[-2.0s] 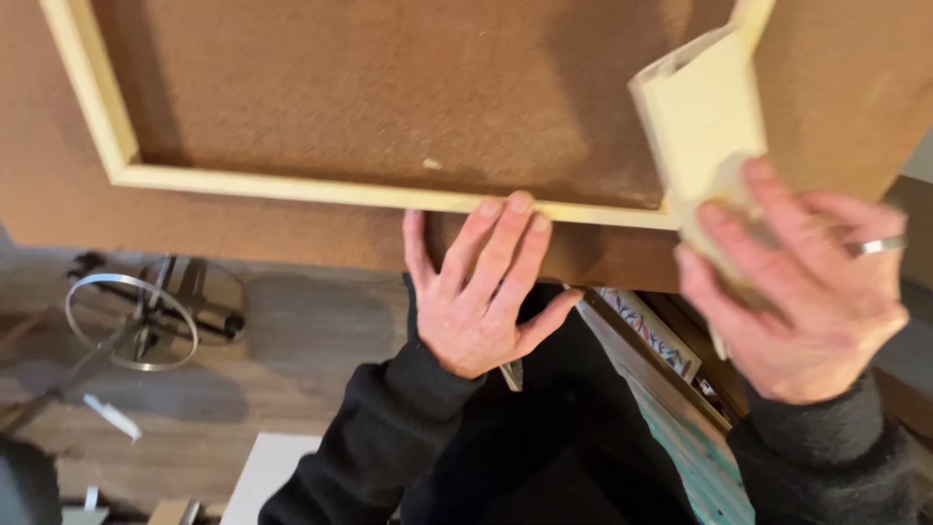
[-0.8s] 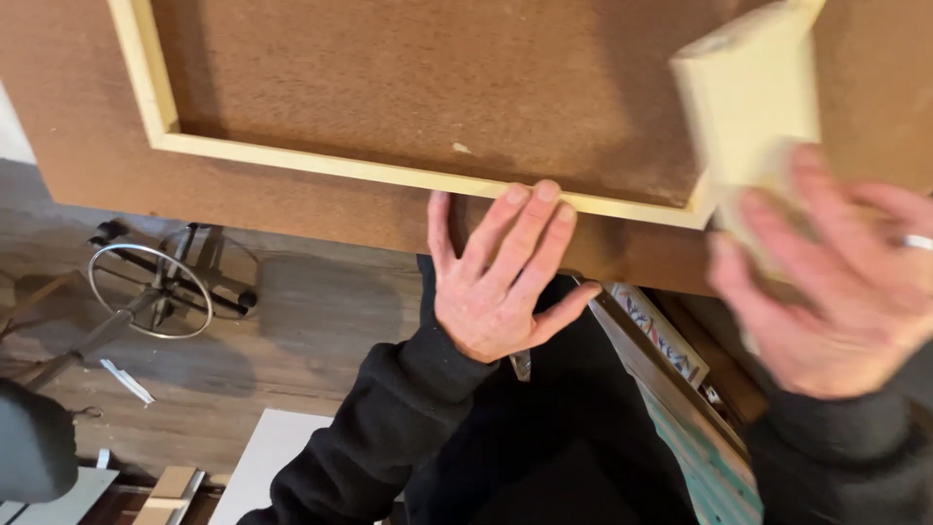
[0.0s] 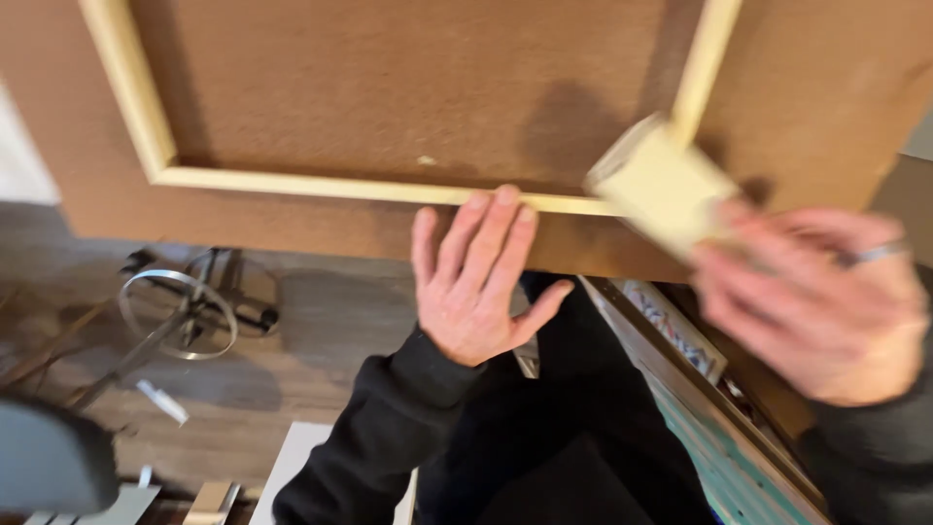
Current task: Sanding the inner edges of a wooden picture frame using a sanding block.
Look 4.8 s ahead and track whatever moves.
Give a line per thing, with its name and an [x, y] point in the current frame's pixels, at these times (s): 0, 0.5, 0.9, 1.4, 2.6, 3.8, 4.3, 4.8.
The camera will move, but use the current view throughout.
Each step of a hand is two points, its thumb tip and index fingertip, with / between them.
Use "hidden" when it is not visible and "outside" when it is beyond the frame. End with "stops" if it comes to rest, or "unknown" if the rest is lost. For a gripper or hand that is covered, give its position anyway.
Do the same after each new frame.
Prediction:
sandpaper-wrapped sanding block: [685, 209] [634, 194] [665, 219] [657, 179] [704, 157] [664, 177] [789, 295] [891, 392]
light wooden picture frame: [408, 193] [420, 199] [431, 191] [433, 202] [429, 206] [431, 204] [429, 195] [486, 186]
left hand: [564, 279]/[521, 208] [564, 281]/[523, 210] [560, 278]/[520, 210] [543, 269]/[513, 215] [555, 292]/[520, 224] [556, 293]/[503, 217] [621, 278]/[637, 219] [677, 221]/[664, 132]
right hand: [727, 262]/[716, 247] [771, 265]/[770, 226] [681, 280]/[660, 271] [726, 271]/[712, 257] [736, 256]/[716, 247] [724, 255]/[722, 235] unknown

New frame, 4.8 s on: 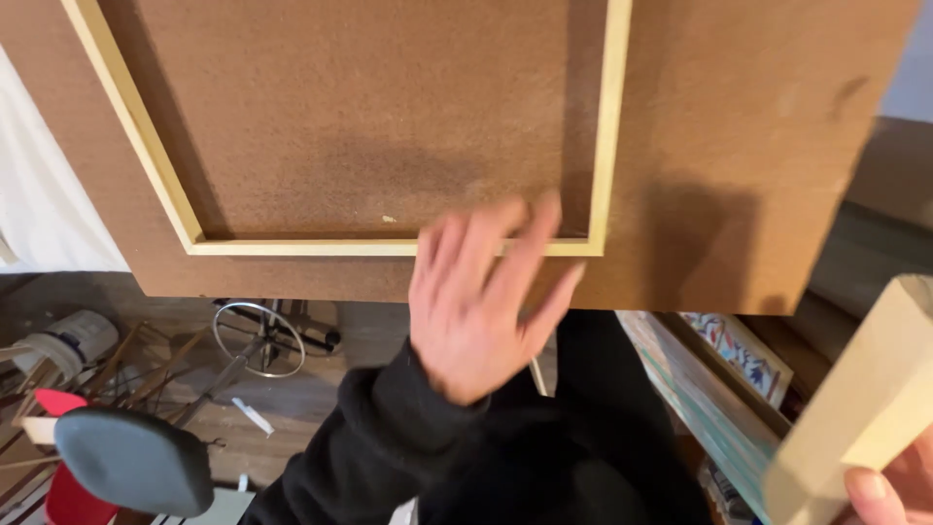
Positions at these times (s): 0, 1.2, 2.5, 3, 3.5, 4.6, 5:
sandpaper-wrapped sanding block: [860, 405] [634, 220] [580, 231] [584, 194] [609, 219] [547, 217] [566, 234]
light wooden picture frame: [397, 246] [443, 250] [451, 235] [460, 229] [452, 235] [458, 231] [452, 226]
left hand: [580, 261]/[544, 190] [453, 264]/[470, 233] [514, 291]/[502, 240] [514, 291]/[502, 240] [511, 292]/[494, 242] stops
right hand: [858, 468]/[874, 379] [634, 309]/[654, 269] [603, 289]/[589, 268] [607, 282]/[600, 258] [605, 293]/[589, 273] [591, 290]/[583, 277] [608, 294]/[597, 281]

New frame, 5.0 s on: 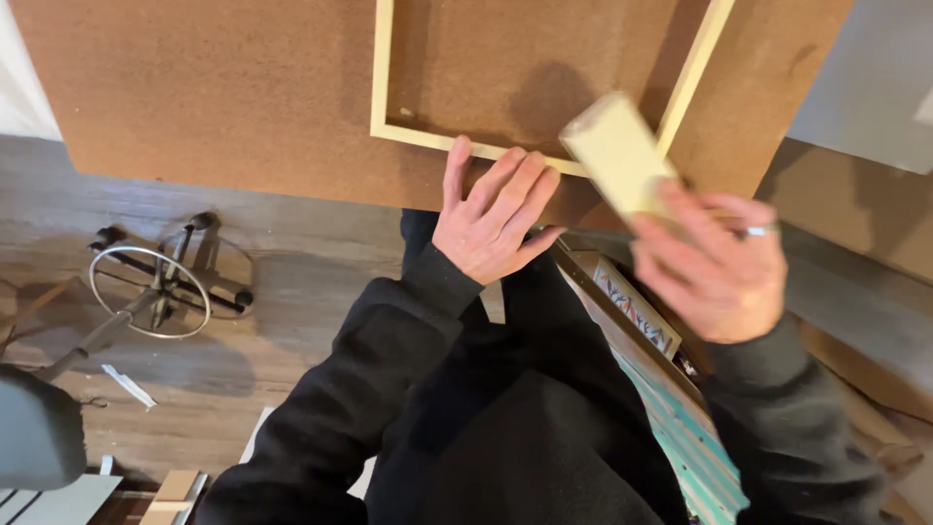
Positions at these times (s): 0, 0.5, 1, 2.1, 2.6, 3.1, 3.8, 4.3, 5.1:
sandpaper-wrapped sanding block: [630, 172] [661, 131] [667, 160] [624, 149] [683, 153] [613, 181] [622, 190] [674, 143] [659, 150]
right hand: [659, 233]/[657, 217] [663, 220]/[662, 197] [659, 232]/[651, 217] [647, 233]/[648, 228] [663, 226]/[658, 211] [643, 241]/[641, 226] [645, 247]/[638, 228] [667, 220]/[660, 208] [628, 209]/[645, 166]

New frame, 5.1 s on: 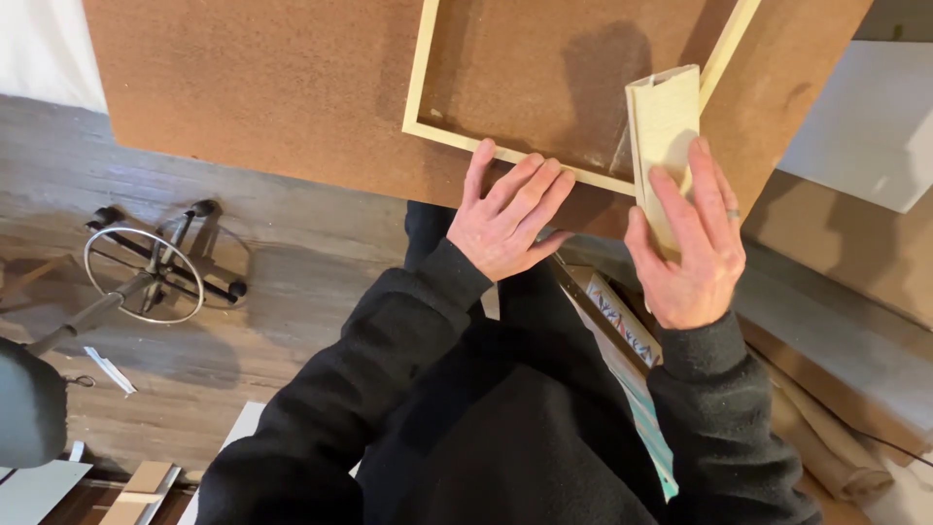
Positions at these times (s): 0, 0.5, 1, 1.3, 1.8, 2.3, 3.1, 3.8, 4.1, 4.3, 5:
sandpaper-wrapped sanding block: [668, 160] [644, 181] [680, 163] [681, 172] [674, 186] [658, 154] [645, 192] [668, 185] [650, 186] [642, 157] [632, 192]
left hand: [562, 233]/[569, 175] [563, 235]/[570, 175] [565, 236]/[573, 178] [565, 238]/[574, 181] [566, 234]/[573, 178] [562, 238]/[570, 181] [566, 238]/[562, 192] [565, 236]/[562, 189] stops
right hand: [634, 215]/[654, 175] [647, 236]/[650, 203] [661, 233]/[665, 199] [664, 242]/[666, 208] [648, 245]/[651, 210] [648, 226]/[653, 188] [647, 250]/[641, 223] [653, 244]/[648, 214] [647, 244]/[643, 214] [652, 225]/[653, 191] [646, 238]/[641, 207]

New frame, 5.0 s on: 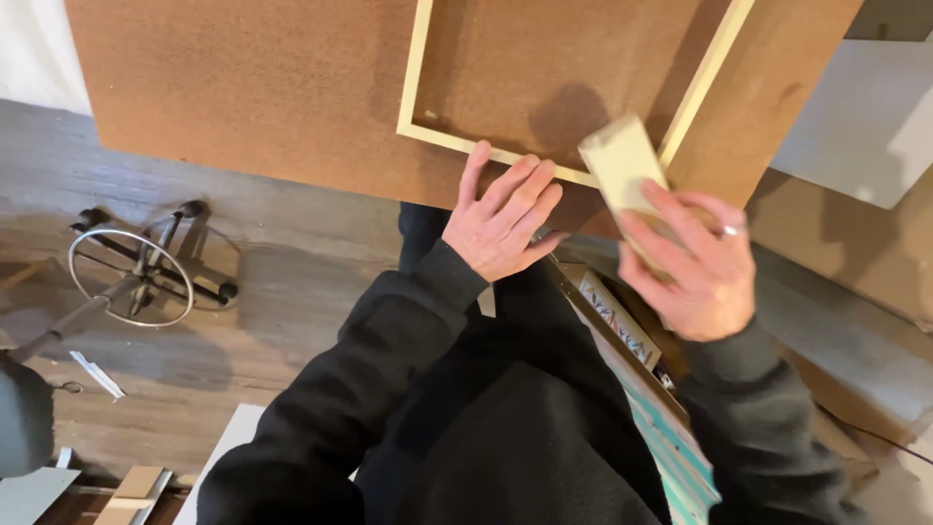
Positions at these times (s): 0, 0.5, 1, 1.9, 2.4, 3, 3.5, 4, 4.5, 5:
sandpaper-wrapped sanding block: [631, 190] [673, 157] [652, 185] [641, 180] [662, 151] [677, 156] [627, 180] [667, 140] [669, 169] [629, 166]
right hand: [645, 236]/[640, 205] [661, 224]/[660, 191] [646, 239]/[640, 214] [638, 239]/[630, 213] [655, 215]/[655, 188] [659, 218]/[655, 187] [661, 214]/[649, 192] [668, 205]/[664, 195] [658, 223]/[651, 204] [650, 218]/[646, 190]

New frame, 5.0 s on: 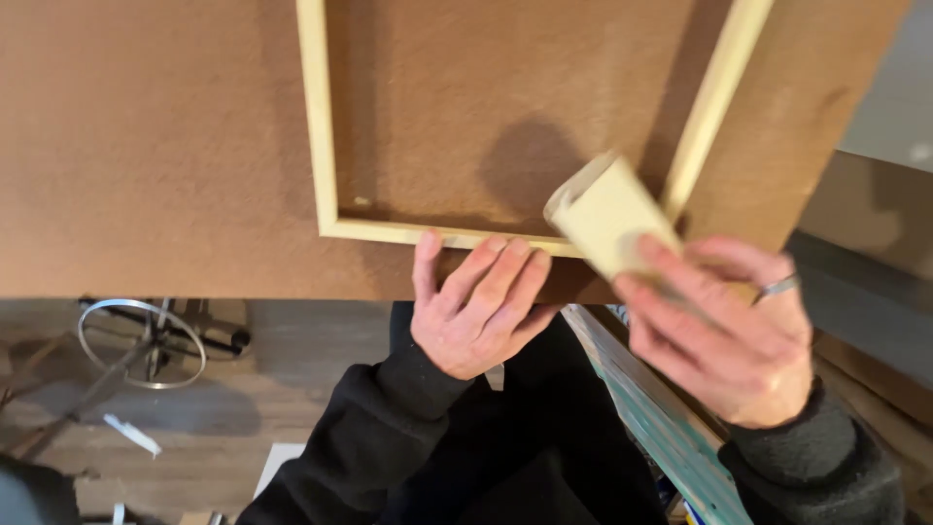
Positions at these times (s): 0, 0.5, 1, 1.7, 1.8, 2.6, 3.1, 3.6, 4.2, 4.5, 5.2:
sandpaper-wrapped sanding block: [627, 238] [697, 208] [624, 247] [683, 212] [626, 217] [680, 215] [620, 255] [642, 212] [767, 376] [765, 403] [751, 396]
light wooden picture frame: [488, 241] [498, 240] [483, 236] [491, 240] [488, 236] [491, 241] [478, 235] [487, 240] [497, 235] [471, 232] [487, 234]
left hand: [555, 295]/[544, 252] [554, 295]/[543, 253] [554, 294]/[543, 253] [549, 294]/[538, 252] [551, 294]/[539, 253] [545, 293]/[533, 251] [548, 294]/[535, 252] [546, 298]/[532, 256] [545, 307]/[548, 280] [570, 297]/[597, 261] [590, 289]/[634, 245]
right hand: [663, 301]/[653, 273] [693, 285]/[682, 265] [651, 304]/[633, 294] [678, 285]/[664, 261] [662, 293]/[650, 276] [671, 296]/[659, 267] [663, 311]/[646, 280] [678, 286]/[660, 266] [729, 435]/[730, 447] [739, 458]/[758, 437] [725, 442]/[748, 425]

